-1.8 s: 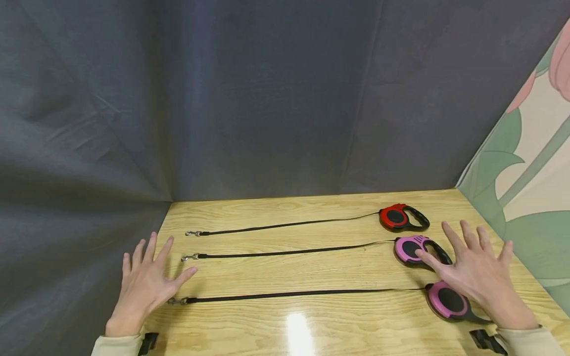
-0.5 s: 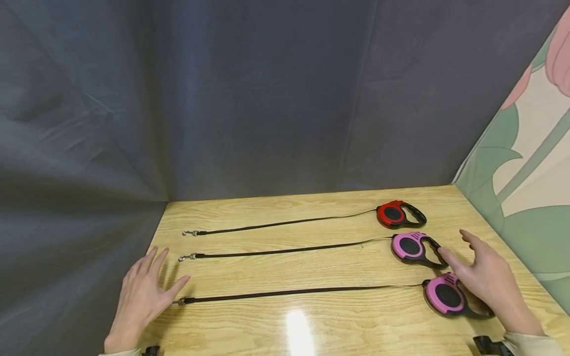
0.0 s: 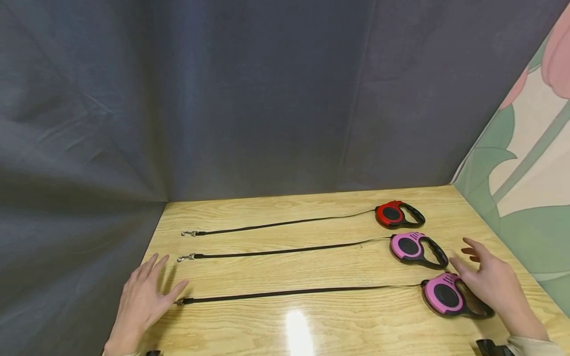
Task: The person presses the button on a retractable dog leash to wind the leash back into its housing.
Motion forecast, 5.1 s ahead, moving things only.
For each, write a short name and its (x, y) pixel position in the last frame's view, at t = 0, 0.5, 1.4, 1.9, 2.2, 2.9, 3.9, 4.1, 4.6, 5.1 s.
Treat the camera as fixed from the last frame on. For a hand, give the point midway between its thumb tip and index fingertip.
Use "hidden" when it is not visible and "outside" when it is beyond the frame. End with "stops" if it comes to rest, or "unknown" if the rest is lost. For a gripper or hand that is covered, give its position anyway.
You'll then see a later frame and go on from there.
pink retractable dog leash: (444, 295) (444, 295) (444, 295) (444, 294) (448, 295) (449, 296) (445, 284) (446, 282) (441, 274) (442, 273)
left hand: (184, 269) (183, 276) (185, 296) (186, 302) (184, 303) (183, 304) (181, 310) (181, 310) (184, 305) (180, 298)
right hand: (465, 248) (468, 260) (462, 269) (466, 272) (469, 271) (458, 274) (470, 262) (471, 259) (472, 259) (474, 264)

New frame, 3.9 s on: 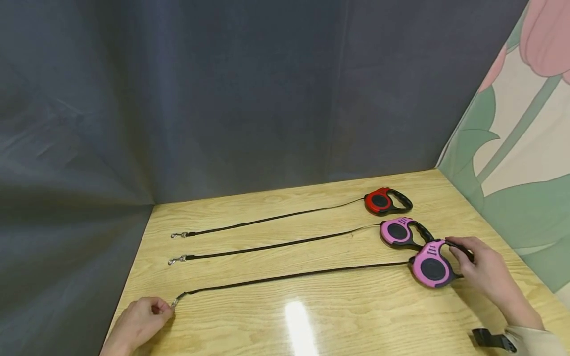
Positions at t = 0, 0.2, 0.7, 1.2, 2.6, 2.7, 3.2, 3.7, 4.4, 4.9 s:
left hand: (176, 313) (176, 312) (179, 307) (174, 300) (159, 287) stops
right hand: (456, 245) (457, 242) (458, 241) (459, 246) (460, 254) (460, 253) (466, 253) (462, 256) (464, 254) (459, 252)

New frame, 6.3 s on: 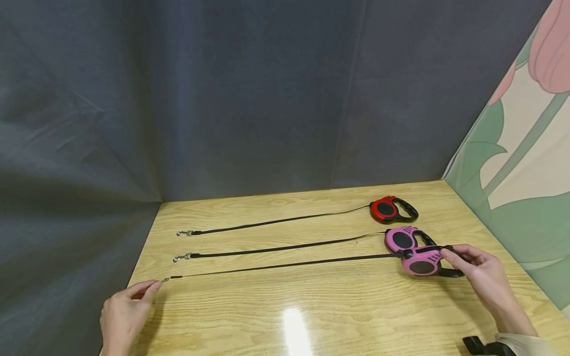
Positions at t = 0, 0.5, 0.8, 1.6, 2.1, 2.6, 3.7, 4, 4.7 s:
pink retractable dog leash: (422, 262) (419, 262) (416, 261) (414, 264) (409, 264) (407, 263) (402, 265) stops
left hand: (163, 282) (165, 282) (166, 281) (164, 281) (167, 280) (171, 281) (174, 280) stops
right hand: (448, 253) (443, 251) (441, 250) (438, 252) (432, 252) (429, 252) (424, 254) stops

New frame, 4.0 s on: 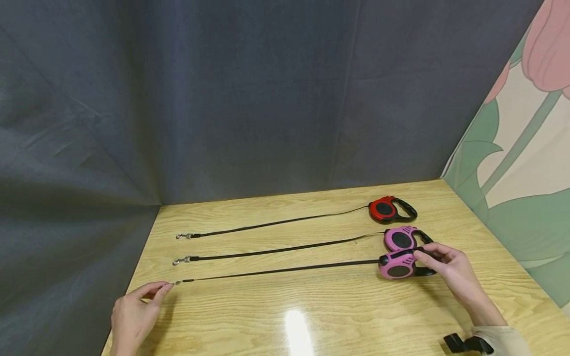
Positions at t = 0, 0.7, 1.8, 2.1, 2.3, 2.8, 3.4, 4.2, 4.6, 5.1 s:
pink retractable dog leash: (399, 266) (397, 266) (394, 267) (393, 267) (393, 266) (391, 266) (387, 266) stops
left hand: (175, 284) (177, 285) (182, 287) (184, 287) (183, 287) (183, 288) (185, 287) stops
right hand: (421, 254) (419, 254) (416, 255) (415, 254) (414, 254) (412, 253) (409, 253) stops

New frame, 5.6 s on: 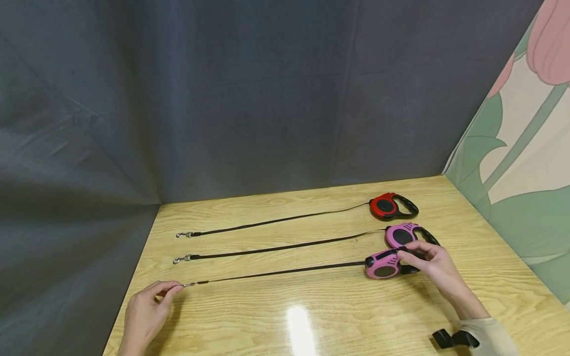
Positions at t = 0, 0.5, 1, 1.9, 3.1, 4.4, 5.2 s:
pink retractable dog leash: (384, 266) (381, 267) (381, 267) (377, 268) (372, 266) (364, 264) (359, 266)
left hand: (189, 285) (190, 287) (194, 286) (197, 286) (203, 285) (207, 284) (209, 286)
right hand: (405, 253) (403, 254) (402, 253) (398, 254) (394, 252) (385, 251) (381, 254)

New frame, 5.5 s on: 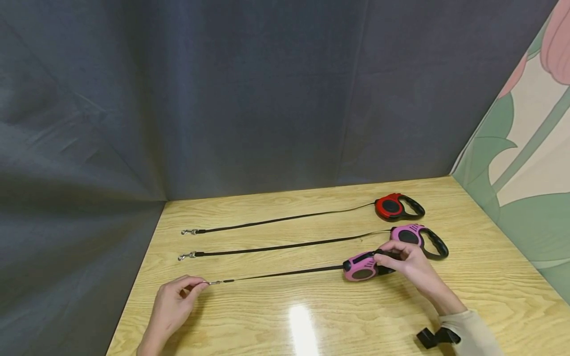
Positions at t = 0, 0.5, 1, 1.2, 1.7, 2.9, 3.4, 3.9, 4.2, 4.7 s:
pink retractable dog leash: (362, 268) (359, 270) (354, 271) (354, 271) (352, 272) (348, 273) (346, 273) (345, 273) stops
left hand: (215, 284) (217, 285) (221, 286) (222, 285) (223, 285) (230, 285) (235, 284) stops
right hand: (384, 256) (380, 257) (375, 258) (374, 258) (373, 259) (369, 259) (367, 259) (365, 260) (364, 261) (361, 261)

